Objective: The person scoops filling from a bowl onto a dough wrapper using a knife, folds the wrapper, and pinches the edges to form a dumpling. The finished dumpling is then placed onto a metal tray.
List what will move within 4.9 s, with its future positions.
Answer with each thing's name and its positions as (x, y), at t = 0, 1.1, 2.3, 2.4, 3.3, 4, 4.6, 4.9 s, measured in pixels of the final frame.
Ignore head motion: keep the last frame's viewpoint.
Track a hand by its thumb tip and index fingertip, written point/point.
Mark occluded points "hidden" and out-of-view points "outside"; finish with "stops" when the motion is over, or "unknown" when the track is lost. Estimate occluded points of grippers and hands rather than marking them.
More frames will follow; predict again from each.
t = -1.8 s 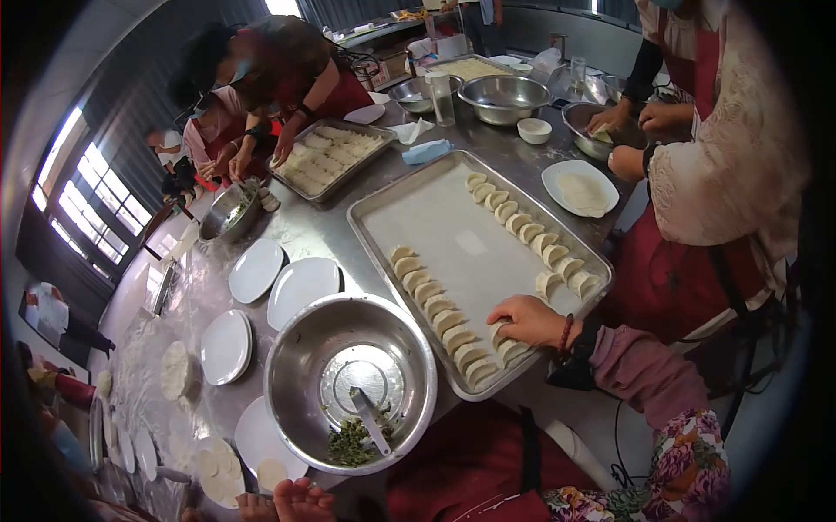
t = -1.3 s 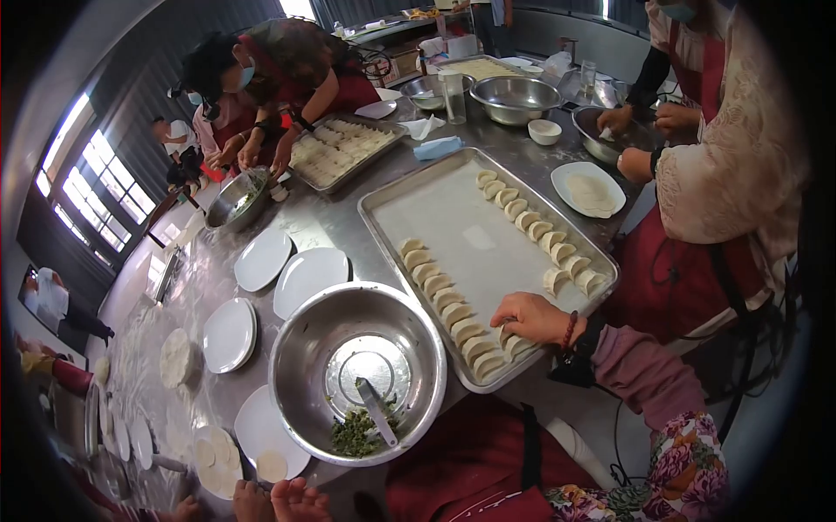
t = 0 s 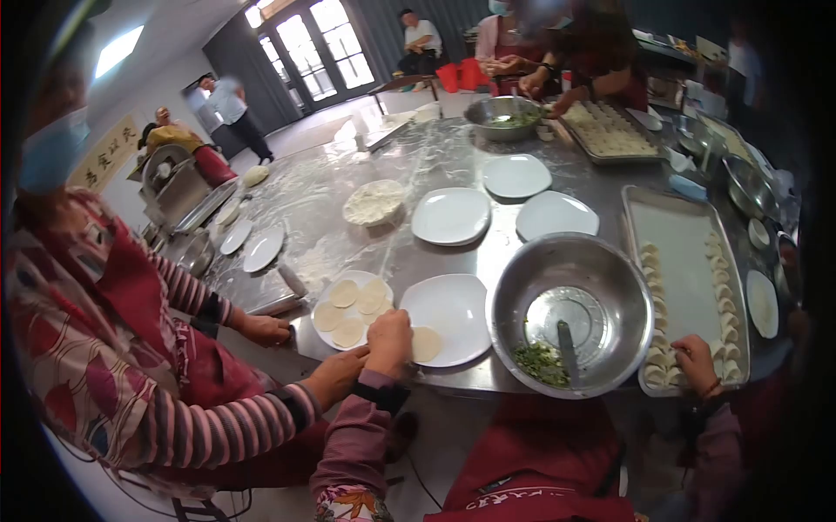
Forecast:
round dough wrapper: (425, 345) (430, 377) (416, 405) (418, 404) (418, 392) (409, 400) (398, 402) (392, 406)
flat metal knife: (568, 354) (568, 354) (590, 336) (585, 333) (547, 317) (547, 320) (547, 329) (550, 326)
left hand: (405, 328)/(403, 325) (418, 376)/(433, 365) (401, 405)/(413, 390) (406, 409)/(409, 392) (404, 397)/(415, 384) (392, 405)/(403, 391) (389, 412)/(397, 397) (379, 413)/(387, 399)
right hand: (679, 355)/(676, 348) (679, 360)/(681, 356) (594, 319)/(590, 318) (607, 298)/(605, 295) (566, 337)/(571, 334) (568, 345)/(574, 338) stops

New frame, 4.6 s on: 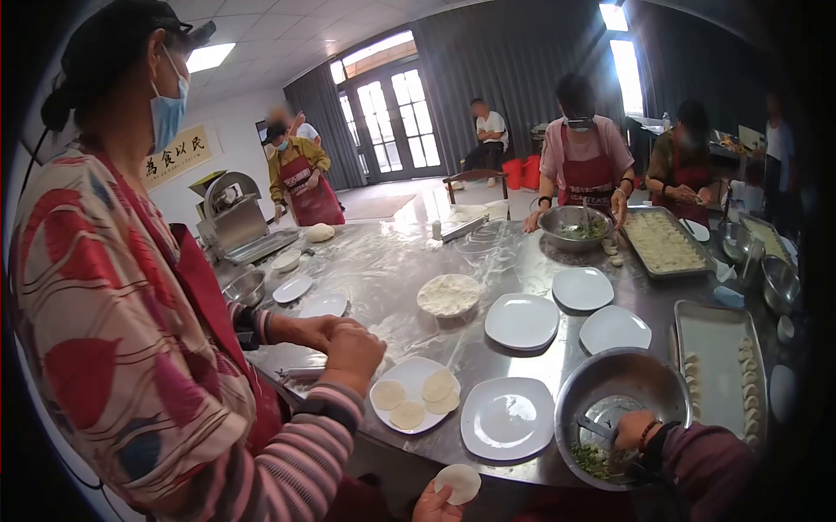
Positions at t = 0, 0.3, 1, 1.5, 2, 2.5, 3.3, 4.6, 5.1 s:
round dough wrapper: (457, 484) (450, 487) (531, 487) (680, 456) (701, 424) (533, 471) (491, 462) (538, 498) (548, 483)
flat metal knife: (597, 429) (600, 427) (645, 417) (672, 448) (704, 445) (641, 439) (604, 427) (634, 450) (622, 454)
left hand: (451, 492)/(460, 479) (440, 492)/(449, 480) (500, 484)/(536, 471) (657, 449)/(678, 433) (673, 422)/(696, 405) (494, 466)/(528, 449) (468, 460)/(496, 454) (505, 493)/(530, 482) (521, 477)/(541, 471)
right hand: (621, 439)/(624, 434) (619, 445)/(624, 437) (672, 423)/(673, 426) (704, 457)/(700, 463) (728, 454)/(726, 457) (656, 437)/(657, 437) (617, 423)/(618, 421) (656, 455)/(651, 450) (636, 462)/(630, 457)

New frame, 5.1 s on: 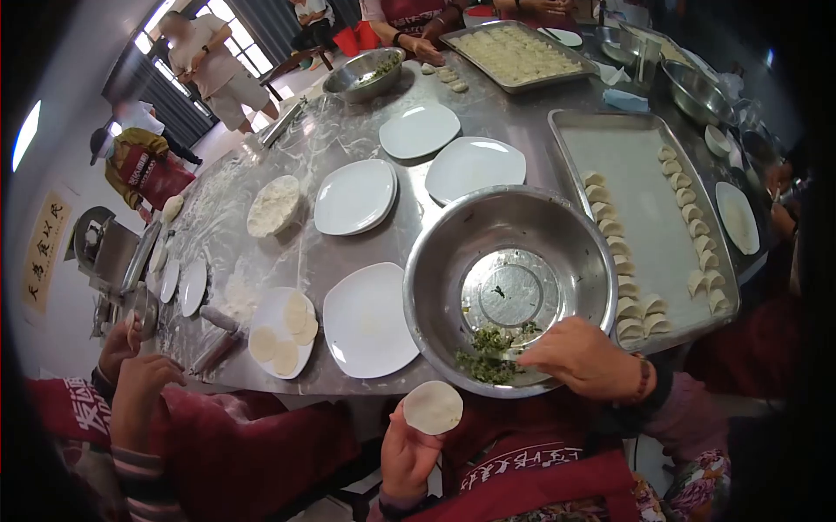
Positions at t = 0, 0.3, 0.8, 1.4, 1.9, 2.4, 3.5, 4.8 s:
round dough wrapper: (432, 407) (426, 403) (415, 398) (423, 383) (419, 380) (416, 378) hidden (426, 392)
flat metal knife: (517, 352) (482, 348) (494, 349) (482, 369) (471, 385) (479, 356) (518, 346) (549, 364)
left hand: (389, 414)/(420, 392) (384, 410)/(412, 391) (373, 405)/(397, 381) (385, 375)/(411, 356) (374, 372)/(411, 357) (373, 370)/(412, 353) unknown
right hand: (539, 368)/(526, 361) (526, 363)/(511, 353) (533, 370)/(514, 362) (448, 373)/(453, 368) (490, 422)/(500, 415) (516, 366)/(504, 360) (561, 359)/(543, 356) (581, 362)/(571, 356)

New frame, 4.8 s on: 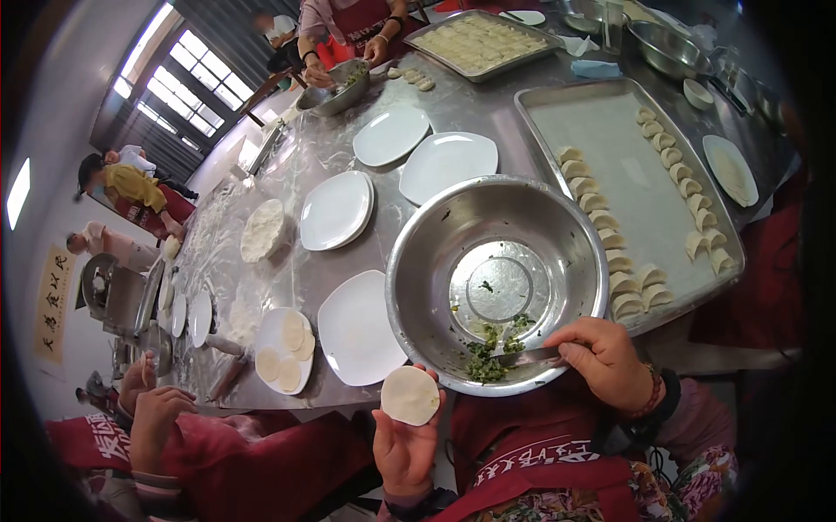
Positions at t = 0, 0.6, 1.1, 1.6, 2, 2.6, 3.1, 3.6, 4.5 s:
round dough wrapper: (410, 394) (419, 370) (433, 370) (384, 394) (467, 411) (469, 409) (472, 409) (474, 409) (462, 406)
flat metal knife: (529, 355) (537, 324) (470, 386) (556, 331) (549, 320) (520, 355) (535, 370) (526, 390) (515, 381)
left hand: (370, 410)/(401, 372) (364, 385)/(409, 345) (368, 379)/(435, 342) (336, 405)/(370, 372) (426, 414)/(466, 392) (429, 410)/(467, 388) unknown
right hand: (564, 350)/(553, 344) (580, 303)/(563, 303) (532, 426)/(512, 423) (592, 330)/(585, 320) (585, 329)/(572, 317) (566, 361)/(558, 352) (580, 372)/(567, 367) (579, 388)/(567, 382) (564, 391)/(553, 382)

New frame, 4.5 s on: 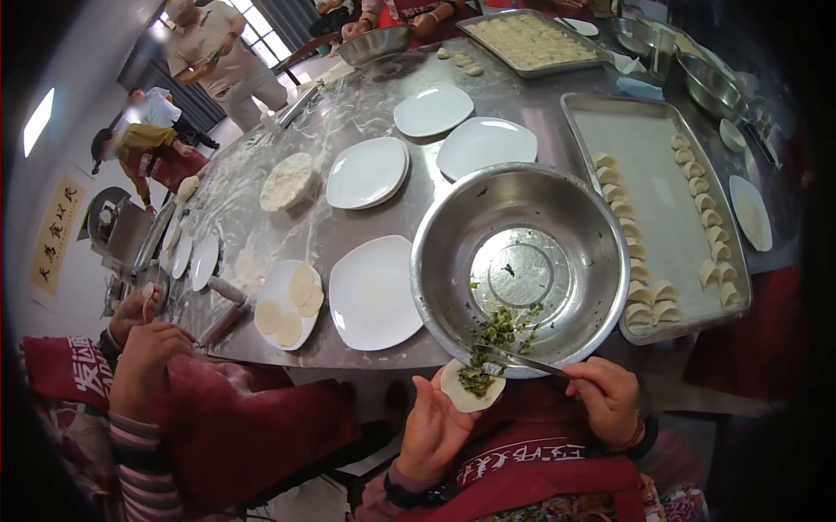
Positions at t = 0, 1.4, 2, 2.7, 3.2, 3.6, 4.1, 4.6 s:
round dough wrapper: (473, 382) (475, 389) (437, 394) (428, 391) (437, 396) (426, 395) (356, 389) (387, 376)
flat metal knife: (532, 364) (536, 387) (512, 377) (481, 386) (481, 362) (529, 335) (560, 309) (560, 325)
left hand: (411, 374)/(468, 355) (416, 381)/(470, 361) (367, 398)/(431, 368) (358, 388)/(434, 356) (378, 386)/(441, 362) (357, 387)/(425, 363) (310, 394)/(350, 369) (338, 380)/(376, 355)
right hand: (577, 381)/(568, 369) (585, 403)/(576, 393) (585, 354)/(570, 349) (558, 364)/(538, 362) (545, 329)/(531, 331) (591, 308)/(577, 311) (621, 326)/(608, 315) (589, 361)/(583, 348)

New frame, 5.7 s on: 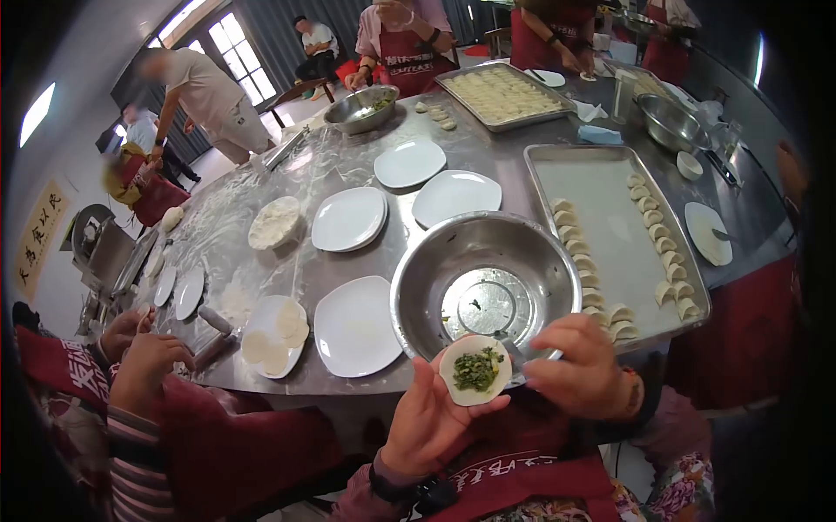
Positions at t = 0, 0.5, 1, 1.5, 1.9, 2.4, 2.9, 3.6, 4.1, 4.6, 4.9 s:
round dough wrapper: (475, 371) (487, 370) (485, 386) (471, 375) (471, 374) (473, 384) (472, 387) (541, 399) (578, 390) (598, 379) (607, 380)
left hand: (410, 357)/(474, 342) (453, 361)/(491, 340) (512, 406)/(499, 356) (479, 394)/(462, 349) (478, 392)/(459, 351) (482, 398)/(467, 362) (481, 399)/(474, 368) (544, 412)/(544, 378) (577, 401)/(582, 370) (594, 389)/(595, 354) (606, 395)/(611, 364)
right hand: (536, 384)/(533, 366) (514, 384)/(515, 374) (499, 378)/(502, 370) (512, 373)/(509, 354) (500, 383)/(507, 361) (502, 383)/(509, 365) (501, 389)/(504, 377) (563, 397)/(568, 383) (592, 398)/(603, 387) (612, 383)/(623, 373) (620, 383)/(631, 375)

